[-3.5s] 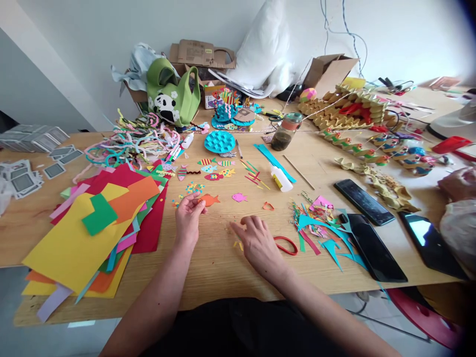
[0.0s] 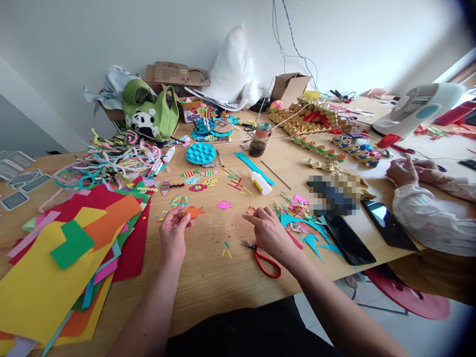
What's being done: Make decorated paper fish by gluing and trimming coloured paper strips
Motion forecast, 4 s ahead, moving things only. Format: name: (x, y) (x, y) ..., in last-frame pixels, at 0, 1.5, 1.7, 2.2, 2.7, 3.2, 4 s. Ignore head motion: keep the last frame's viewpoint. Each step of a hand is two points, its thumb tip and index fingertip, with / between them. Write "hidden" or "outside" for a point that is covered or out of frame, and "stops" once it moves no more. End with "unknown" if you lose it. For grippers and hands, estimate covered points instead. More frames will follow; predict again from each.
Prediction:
red-handled scissors: (263, 259) (263, 259) (263, 259) (266, 254) (264, 272) (266, 275) (266, 275)
right hand: (256, 224)/(243, 221) (261, 205)/(253, 205) (274, 214)/(261, 212) (266, 249)/(268, 242) (261, 266)/(267, 268) (227, 265)/(229, 233) (229, 245)/(238, 215)

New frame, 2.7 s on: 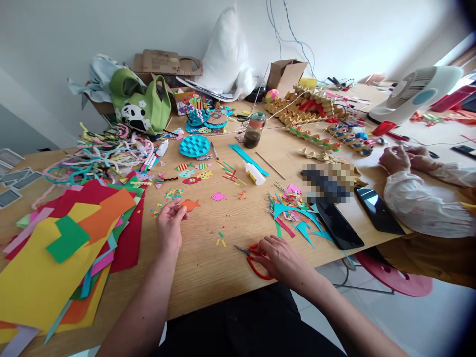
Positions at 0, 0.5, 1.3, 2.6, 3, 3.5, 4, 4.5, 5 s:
orange paper fish: (190, 205) (188, 204) (188, 203) (182, 204) (178, 205) (175, 205) (181, 206) stops
left hand: (187, 207)/(180, 200) (186, 206)/(179, 200) (186, 206)/(178, 199) (180, 206)/(171, 200) (177, 205)/(167, 201) (175, 206)/(164, 202) (179, 207)/(169, 202) stops
right hand: (253, 253)/(259, 255) (220, 253)/(223, 224) (222, 234)/(231, 206) (251, 226)/(257, 202) (241, 224)/(242, 202) (232, 218)/(221, 216) (247, 207)/(250, 213) (260, 216)/(262, 224) (269, 209)/(267, 213)

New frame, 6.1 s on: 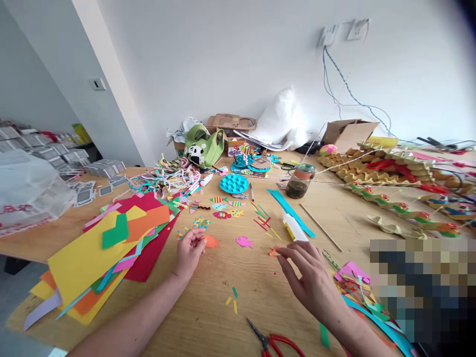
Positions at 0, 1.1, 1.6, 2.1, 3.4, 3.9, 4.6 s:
orange paper fish: (210, 241) (215, 249) (214, 249) (215, 249) (234, 262) stops
left hand: (208, 239)/(205, 231) (211, 245)/(210, 237) (211, 245)/(210, 237) (212, 245)/(210, 237) (215, 249)/(215, 240) (216, 253)/(218, 244) (216, 252)/(219, 245)
right hand: (282, 259)/(276, 253) (241, 211)/(246, 216) (244, 209)/(248, 215) (239, 212)/(234, 211) (242, 260)/(242, 266) (253, 254)/(248, 249) (256, 262)/(245, 248)

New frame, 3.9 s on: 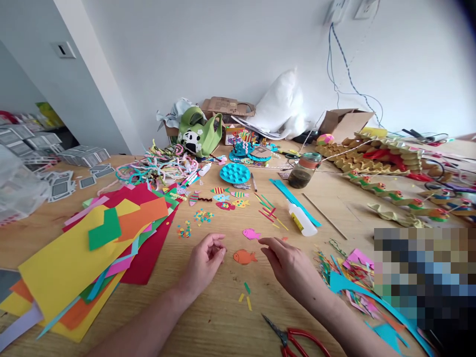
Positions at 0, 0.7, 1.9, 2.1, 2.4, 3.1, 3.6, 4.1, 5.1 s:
red paper fish with coloured scales: (225, 205) (225, 205) (225, 205) (224, 206) (224, 205) (228, 202) (213, 236) (208, 234) (209, 233)
left hand: (225, 249)/(225, 239) (225, 248)/(226, 240) (221, 247)/(225, 238) (222, 248)/(226, 238) (223, 248)/(227, 239) (226, 245)/(226, 239) (217, 237)/(220, 236) (213, 233)/(214, 233) (214, 236)/(214, 233)
right hand: (265, 248)/(258, 243) (270, 257)/(257, 242) (230, 211)/(233, 213) (229, 210)/(234, 212) (228, 208)/(234, 210) (233, 207)/(240, 211) (223, 240)/(232, 242) (218, 236)/(221, 239) (216, 231)/(222, 234)

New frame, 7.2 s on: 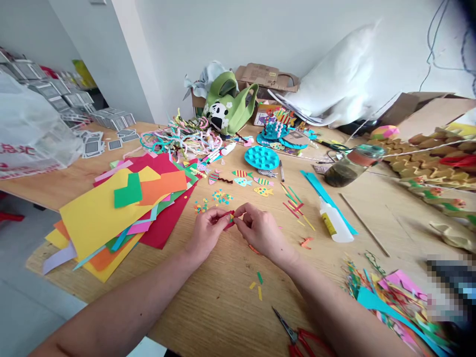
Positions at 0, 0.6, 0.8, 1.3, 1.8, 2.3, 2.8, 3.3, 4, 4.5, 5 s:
right hand: (237, 220)/(235, 219) (236, 220)/(235, 219) (237, 221)/(235, 219) (236, 220)/(236, 221) (237, 219)/(236, 220) (236, 220)/(235, 222) (235, 220)/(234, 222) (235, 221)/(234, 224) (243, 214)/(244, 216) (268, 213)/(270, 215) (269, 209)/(269, 212)

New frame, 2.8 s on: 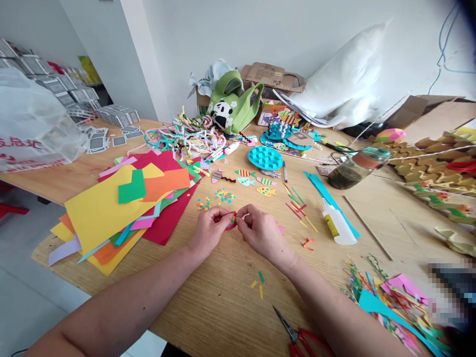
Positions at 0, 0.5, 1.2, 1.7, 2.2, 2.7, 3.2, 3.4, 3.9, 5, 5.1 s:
red paper fish with coloured scales: (232, 220) (231, 222) (233, 218) (233, 217) (237, 215) (234, 210) (238, 215) (252, 243) (253, 255) (245, 231) (245, 232)
left hand: (235, 214)/(235, 219) (236, 215)/(235, 219) (234, 212)/(234, 218) (236, 212)/(234, 215) (239, 219)/(237, 220) (236, 217)/(232, 205) (239, 221)/(238, 213) (253, 249)/(251, 240) (253, 259)/(253, 251) (249, 233)/(247, 233) (249, 233)/(247, 233)
right hand: (238, 219)/(237, 221) (238, 220)/(237, 222) (246, 212)/(248, 215) (270, 213)/(273, 215) (272, 209)/(272, 212) (257, 212)/(262, 214) (295, 191)/(296, 194) (280, 191)/(280, 196) (239, 195)/(236, 198) (239, 191)/(236, 193) (239, 191)/(235, 193)

